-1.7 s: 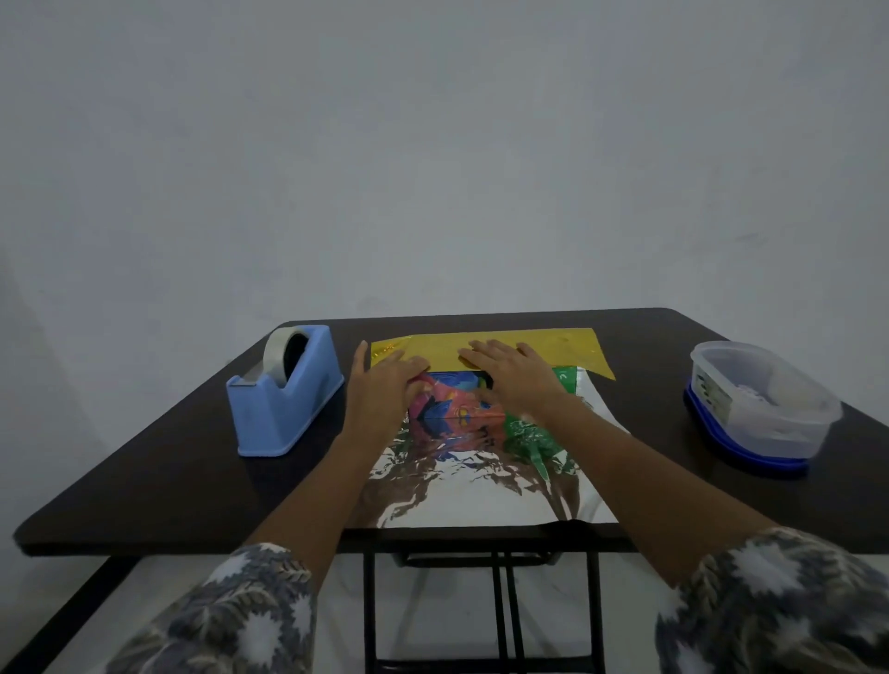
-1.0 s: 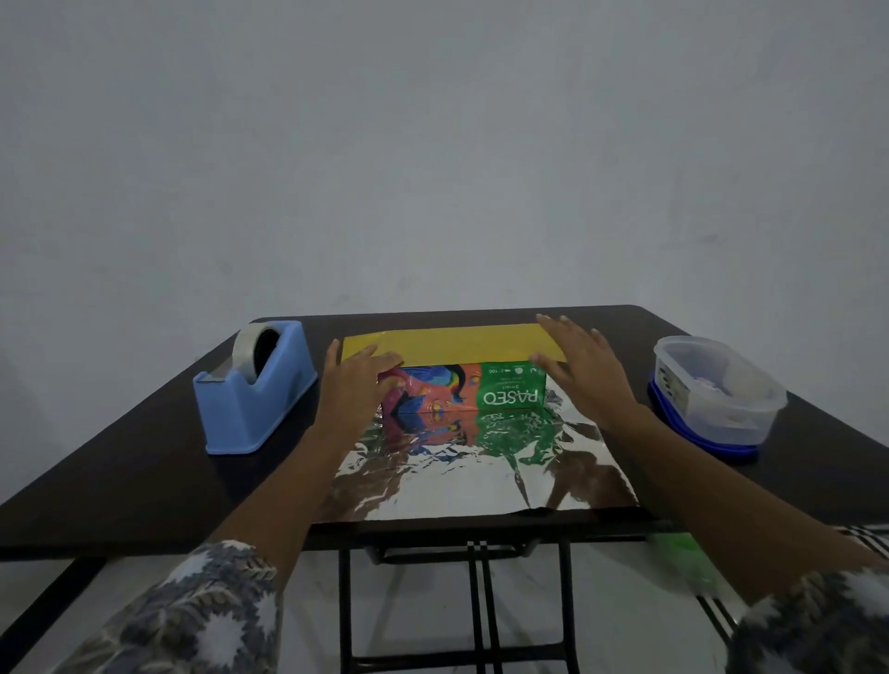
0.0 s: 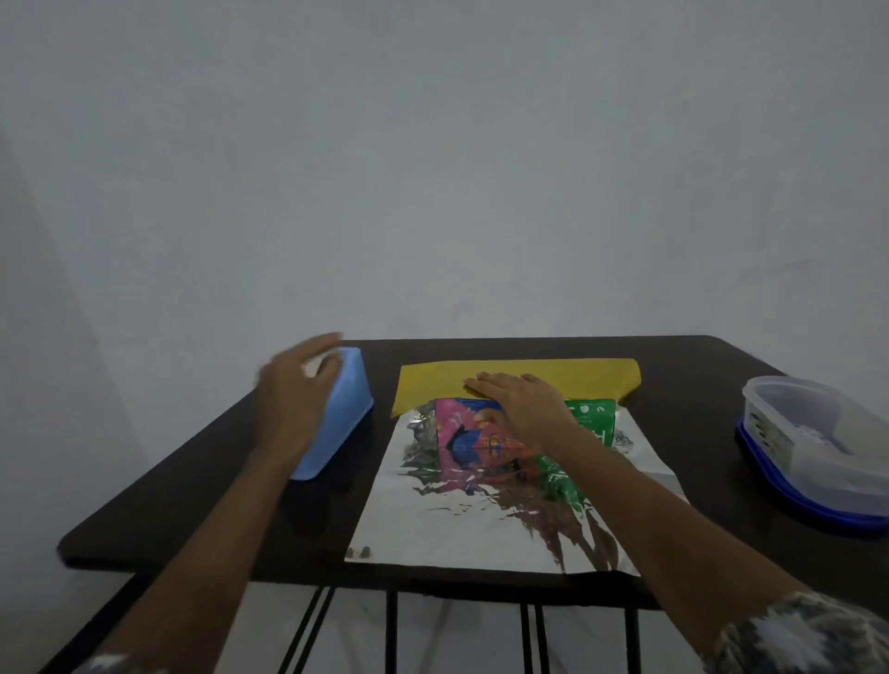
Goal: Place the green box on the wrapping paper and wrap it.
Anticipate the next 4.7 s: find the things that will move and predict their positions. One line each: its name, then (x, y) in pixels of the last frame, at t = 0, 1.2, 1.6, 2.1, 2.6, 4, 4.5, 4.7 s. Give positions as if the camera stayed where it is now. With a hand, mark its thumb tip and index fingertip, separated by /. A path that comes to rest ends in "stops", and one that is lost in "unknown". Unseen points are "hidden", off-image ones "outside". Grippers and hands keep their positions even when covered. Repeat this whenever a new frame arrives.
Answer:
left hand: (336, 354)/(335, 333) (306, 390)/(290, 402) (307, 387)/(291, 400) (305, 388)/(290, 401) (305, 392)/(283, 402) (307, 378)/(301, 396) (288, 380)/(283, 385) (278, 380)/(272, 387)
right hand: (475, 407)/(464, 371) (450, 408)/(446, 374) (452, 406)/(448, 380) (452, 387)/(452, 379) (463, 387)/(455, 364) (476, 399)/(464, 373) stops

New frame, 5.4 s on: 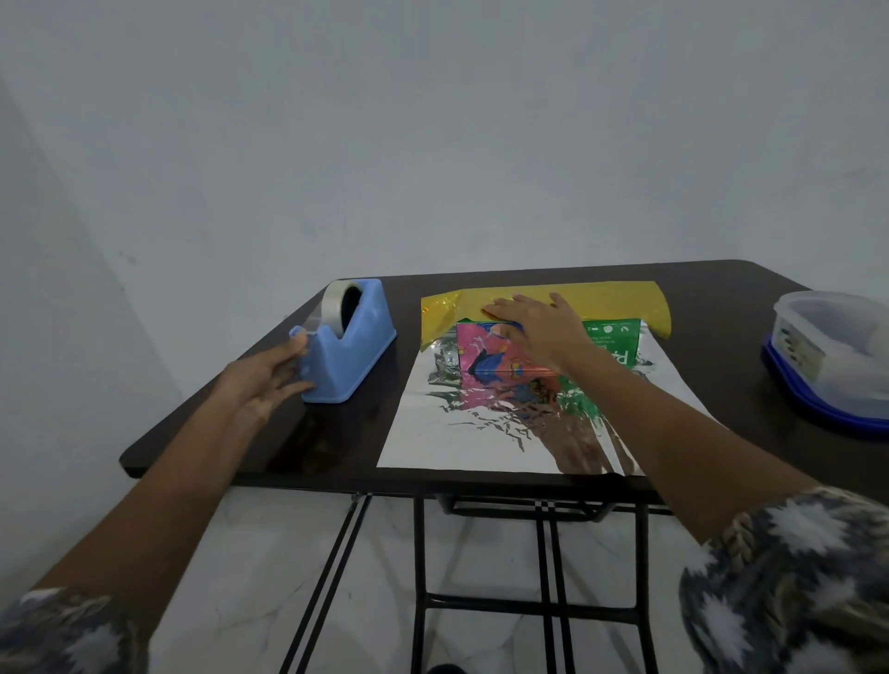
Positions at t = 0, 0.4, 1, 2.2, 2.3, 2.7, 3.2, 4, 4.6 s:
piece of clear tape: (304, 333) (305, 335) (309, 371) (470, 316) (468, 315) (479, 311) (492, 316) stops
left hand: (306, 339)/(311, 341) (313, 334)/(307, 348) (318, 369)/(303, 377) (475, 318)/(476, 325) (473, 318)/(472, 322) (484, 314)/(483, 318) (494, 319)/(494, 329) (496, 322)/(497, 336) (496, 317)/(499, 338)
right hand: (494, 324)/(484, 301) (495, 324)/(484, 301) (495, 325)/(484, 302) (493, 339)/(482, 290) (488, 344)/(488, 289) (507, 314)/(499, 312) (510, 316)/(502, 308) (509, 314)/(503, 314) (487, 308)/(505, 321)

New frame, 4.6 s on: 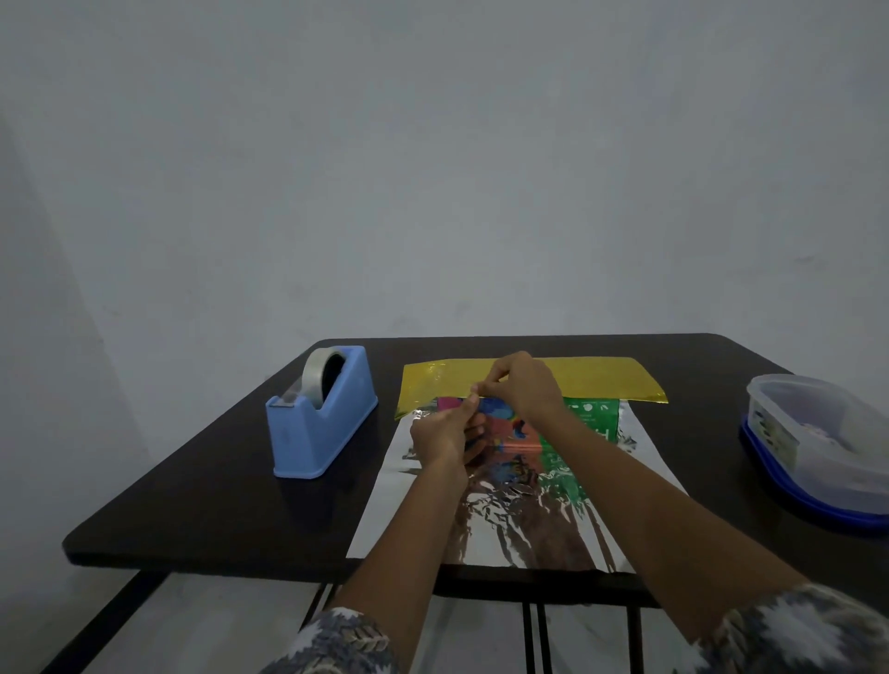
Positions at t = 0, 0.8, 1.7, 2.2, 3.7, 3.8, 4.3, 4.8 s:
piece of clear tape: hidden hidden hidden hidden hidden hidden (289, 376) (282, 416)
left hand: (478, 391)/(480, 412) (483, 398)/(482, 414) (483, 413)/(467, 430) (481, 418)/(472, 435) (304, 385)/(292, 395) (302, 384)/(296, 391) (290, 380)/(285, 384) (280, 423)/(281, 424)
right hand: (469, 380)/(487, 394) (463, 382)/(489, 391) (462, 386)/(488, 386) (464, 380)/(484, 390) (293, 420)/(309, 415) (292, 420)/(308, 414) (294, 415)/(310, 408) (291, 414)/(309, 407)

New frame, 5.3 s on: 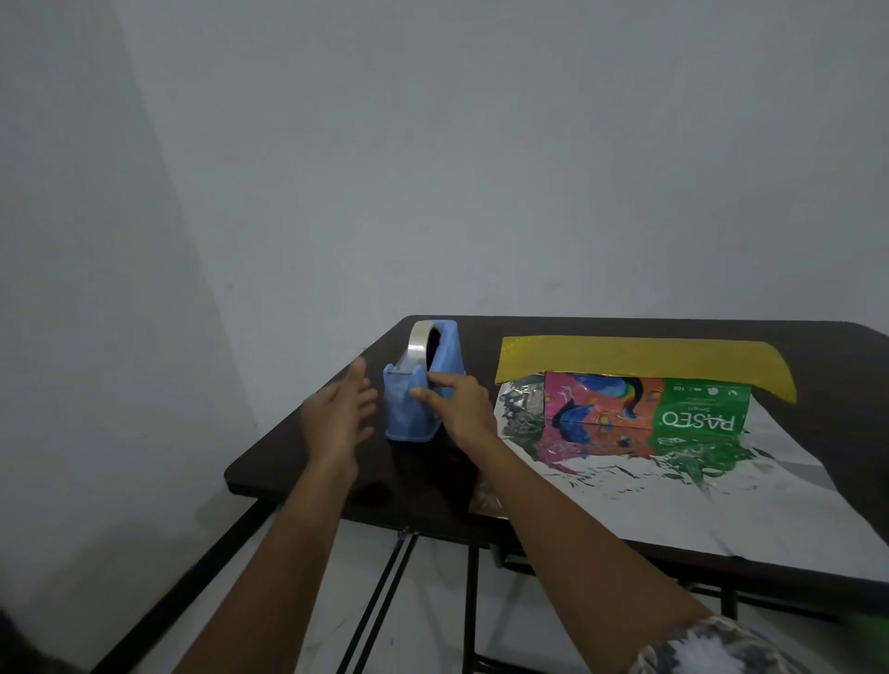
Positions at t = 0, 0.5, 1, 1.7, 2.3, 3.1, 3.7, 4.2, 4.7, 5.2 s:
piece of clear tape: (360, 361) (400, 375) (397, 378) (394, 369) (394, 365) (465, 388) (692, 373) (668, 365) (700, 373) (694, 380)
left hand: (359, 361)/(370, 381) (404, 368)/(394, 380) (397, 378)/(393, 387) (398, 370)/(393, 391) (396, 368)/(395, 392) (466, 386)/(469, 404) (690, 381)/(689, 394) (669, 372)/(673, 384) (701, 379)/(702, 391) (694, 383)/(697, 400)
right hand: (408, 386)/(420, 373) (408, 386)/(417, 373) (412, 384)/(423, 370) (415, 383)/(424, 367) (413, 386)/(424, 370) (670, 353)/(662, 335) (730, 384)/(721, 366) (759, 368)/(727, 379) (757, 371)/(733, 407) (756, 370)/(746, 416)

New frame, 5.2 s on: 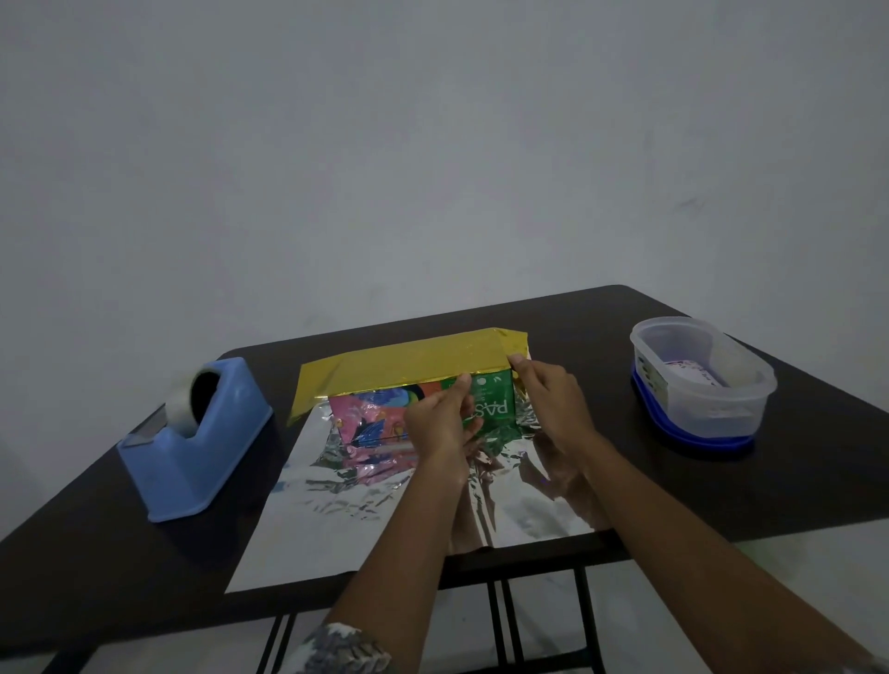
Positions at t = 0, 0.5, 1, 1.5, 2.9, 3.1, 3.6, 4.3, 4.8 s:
gold and silver foil wrapping paper: (421, 439) (417, 438) (419, 439) (421, 439) (442, 436) stops
left hand: (468, 377)/(472, 393) (470, 381)/(469, 393) (470, 381)/(469, 393) (466, 376)/(449, 405) (141, 429)/(79, 458) (141, 403)/(143, 438) (163, 424)/(144, 439) (127, 464)/(137, 465) (158, 457)/(148, 492)
right hand: (514, 353)/(519, 396) (481, 345)/(525, 381) (461, 357)/(511, 364) (464, 360)/(513, 371) (244, 417)/(239, 398) (154, 454)/(176, 427) (146, 456)/(177, 431) (158, 451)/(174, 425) (171, 455)/(183, 424)

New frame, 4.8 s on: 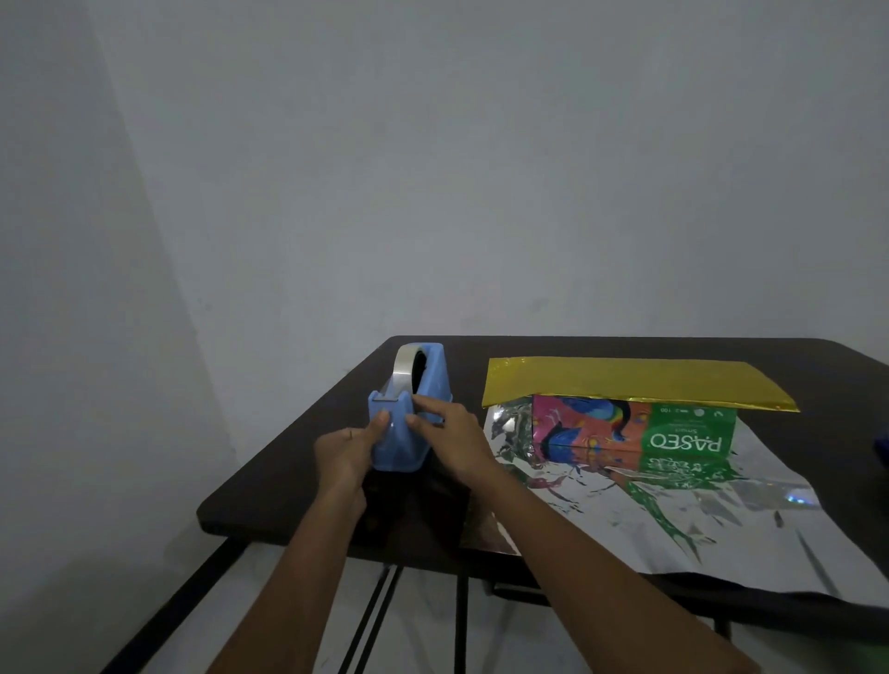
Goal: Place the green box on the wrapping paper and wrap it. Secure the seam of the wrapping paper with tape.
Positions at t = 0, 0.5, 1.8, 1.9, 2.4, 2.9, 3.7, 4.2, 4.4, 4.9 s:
gold and silver foil wrapping paper: (633, 459) (628, 456) (612, 457) (610, 456) (617, 455) (615, 453) (631, 457) (632, 444) (635, 440) (616, 387)
piece of clear tape: (385, 411) (549, 379) (636, 400) (636, 399) (632, 405) (631, 404) hidden hidden hidden hidden
left hand: (388, 414)/(379, 441) (552, 384)/(553, 406) (634, 403)/(642, 412) (634, 404)/(640, 414) (635, 410)/(625, 437) (626, 403)/(632, 438) (633, 509)/(628, 509) (666, 507)/(625, 439) (555, 442)/(566, 411) (519, 338)/(518, 338)
right hand: (404, 414)/(407, 390) (629, 355)/(620, 351) (623, 383)/(616, 361) (624, 382)/(617, 360) (621, 384)/(615, 364) (621, 384)/(615, 366) (675, 379)/(680, 357) (749, 462)/(708, 417) (744, 430)/(722, 422) (741, 343)/(757, 362)

